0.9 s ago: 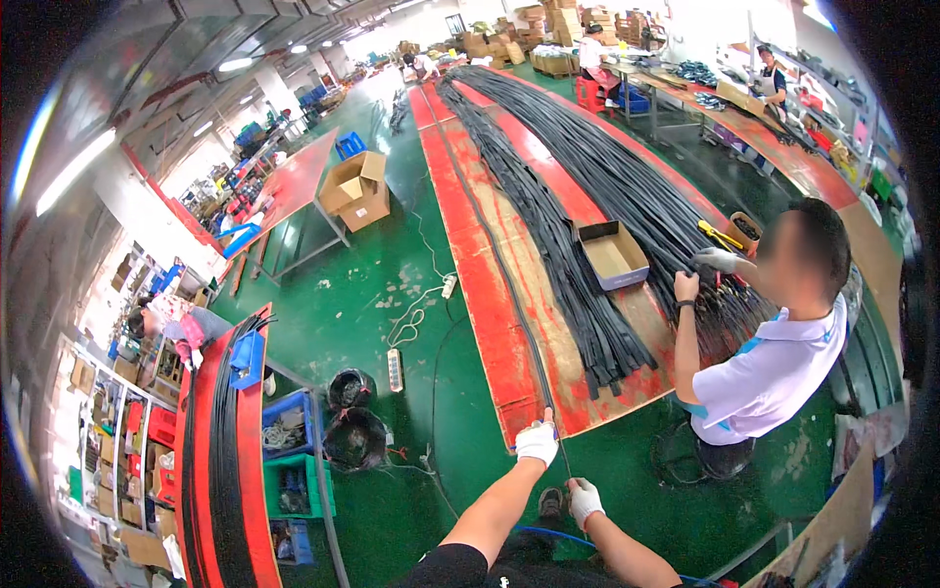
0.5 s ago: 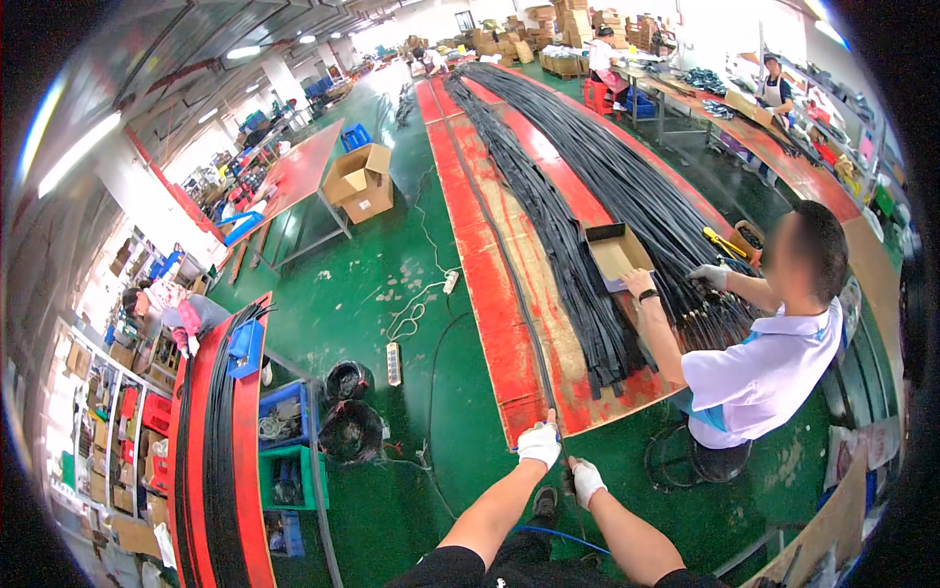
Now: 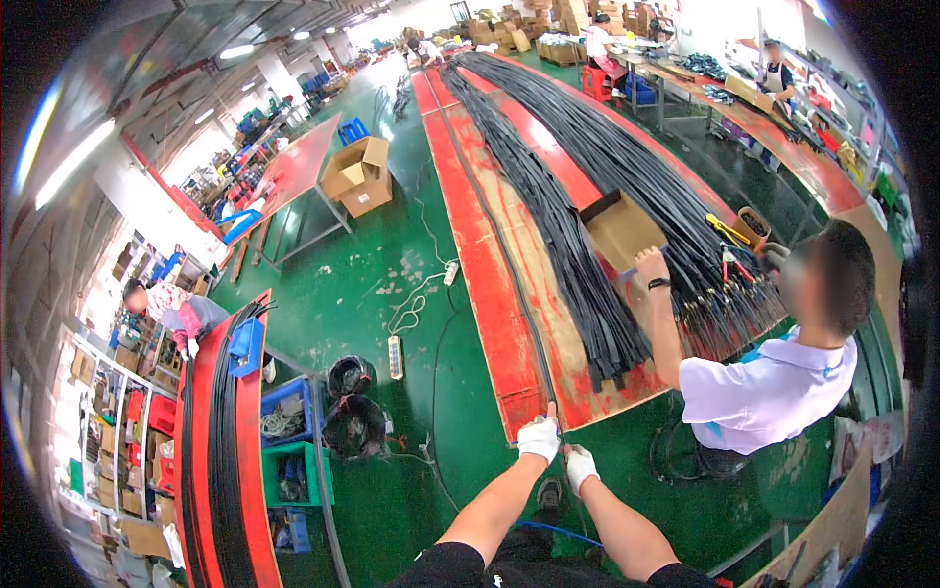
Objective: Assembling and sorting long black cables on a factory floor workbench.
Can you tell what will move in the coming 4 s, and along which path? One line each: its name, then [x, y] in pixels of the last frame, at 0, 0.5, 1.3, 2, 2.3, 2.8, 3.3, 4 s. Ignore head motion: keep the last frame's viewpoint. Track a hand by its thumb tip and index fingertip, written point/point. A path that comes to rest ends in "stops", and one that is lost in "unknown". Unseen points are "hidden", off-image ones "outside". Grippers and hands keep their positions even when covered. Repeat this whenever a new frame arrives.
thin black cable: [564, 445] [566, 465] [567, 441] [565, 434] [563, 412] [555, 411] [556, 437] [546, 446]
left hand: [550, 428]/[549, 404] [552, 437]/[553, 409] [556, 434]/[553, 407] [557, 435]/[554, 407] [552, 409]/[546, 382] [547, 402]/[540, 374] [539, 398]/[534, 371] [526, 402]/[524, 375]
right hand: [565, 445]/[559, 450] [572, 473]/[565, 481] [565, 439]/[563, 441] [564, 435]/[564, 431] [562, 415]/[558, 418] [556, 412]/[553, 417] [560, 451]/[555, 458] [550, 462]/[545, 469]

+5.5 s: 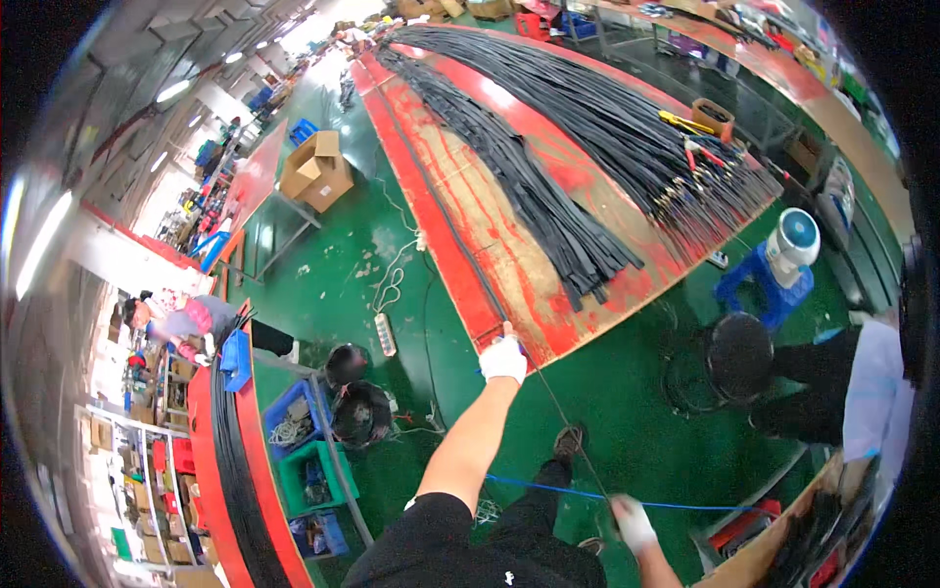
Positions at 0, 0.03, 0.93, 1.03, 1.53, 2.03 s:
thin black cable: [574, 437] [565, 423] [584, 457] [573, 435] [572, 452] [562, 431]
long flat black sleeve: [439, 200] [434, 200] [442, 209] stops
left hand: [510, 350]/[503, 324] [510, 353]/[503, 326] [522, 358]/[512, 334] [525, 359]/[512, 334] [511, 356]/[505, 335] [521, 366]/[516, 344]
right hand: [613, 510]/[606, 517] [600, 476]/[591, 483] [632, 564]/[632, 565] [604, 497]/[601, 502] [613, 534]/[613, 540] [584, 470]/[577, 476]

